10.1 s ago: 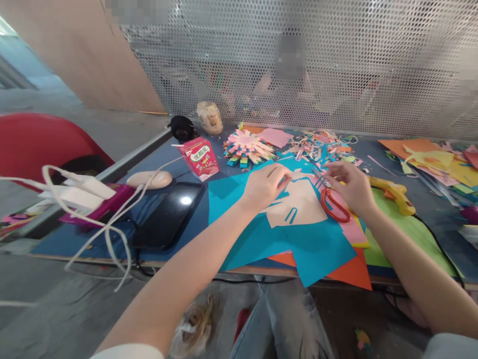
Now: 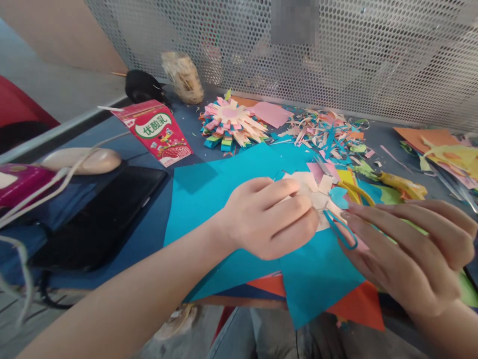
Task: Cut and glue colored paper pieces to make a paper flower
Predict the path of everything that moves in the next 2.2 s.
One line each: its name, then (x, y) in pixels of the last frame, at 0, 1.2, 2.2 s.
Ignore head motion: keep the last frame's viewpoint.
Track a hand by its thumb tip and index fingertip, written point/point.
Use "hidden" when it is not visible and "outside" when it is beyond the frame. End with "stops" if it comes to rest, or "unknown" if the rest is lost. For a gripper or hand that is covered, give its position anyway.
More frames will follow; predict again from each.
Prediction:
peach paper flower with blue backing: (319, 200) (320, 201) (325, 211)
blue paper strip loop: (341, 230) (334, 222) (354, 211)
left hand: (314, 214)/(305, 220) (313, 215)/(305, 220) (326, 216)/(302, 200)
right hand: (346, 239)/(341, 233) (356, 242)/(346, 255) (340, 210)/(354, 175)

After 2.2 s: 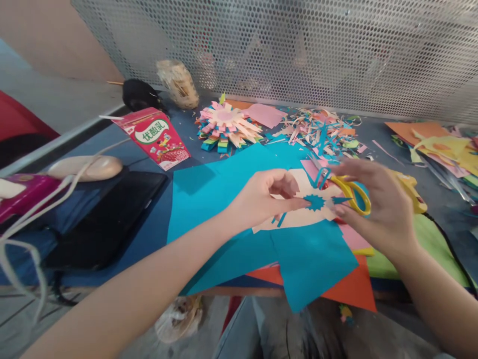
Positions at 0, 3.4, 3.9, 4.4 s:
peach paper flower with blue backing: (314, 202) (329, 204) (328, 202) (327, 195)
blue paper strip loop: (340, 200) (310, 220) (309, 219) (305, 215)
left hand: (316, 207)/(294, 194) (318, 220)/(301, 216) (317, 216)/(301, 216) (313, 207)/(306, 206)

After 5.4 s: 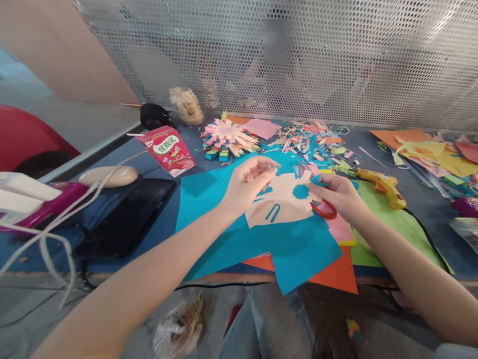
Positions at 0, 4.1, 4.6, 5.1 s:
peach paper flower with blue backing: (301, 191) hidden hidden (315, 210)
blue paper strip loop: (318, 182) hidden hidden (297, 241)
blue paper strip loop: (273, 212) hidden hidden (285, 225)

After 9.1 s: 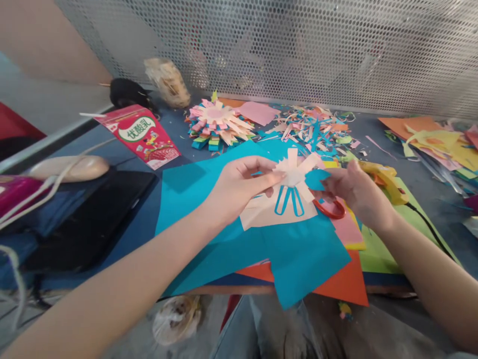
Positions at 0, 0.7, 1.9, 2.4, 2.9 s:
peach paper flower with blue backing: (294, 176) (324, 178) (317, 186) stops
blue paper strip loop: (297, 201) (313, 201) (308, 204) stops
blue paper strip loop: (282, 200) (302, 193) (297, 199) (299, 200) (298, 203)
left hand: (290, 175)/(278, 174) (304, 192)/(297, 192) (300, 202)/(294, 199) (299, 200)/(296, 204) (298, 202)/(296, 206)
right hand: (330, 165)/(315, 193) (329, 190)/(327, 189) (324, 195)/(321, 194) stops

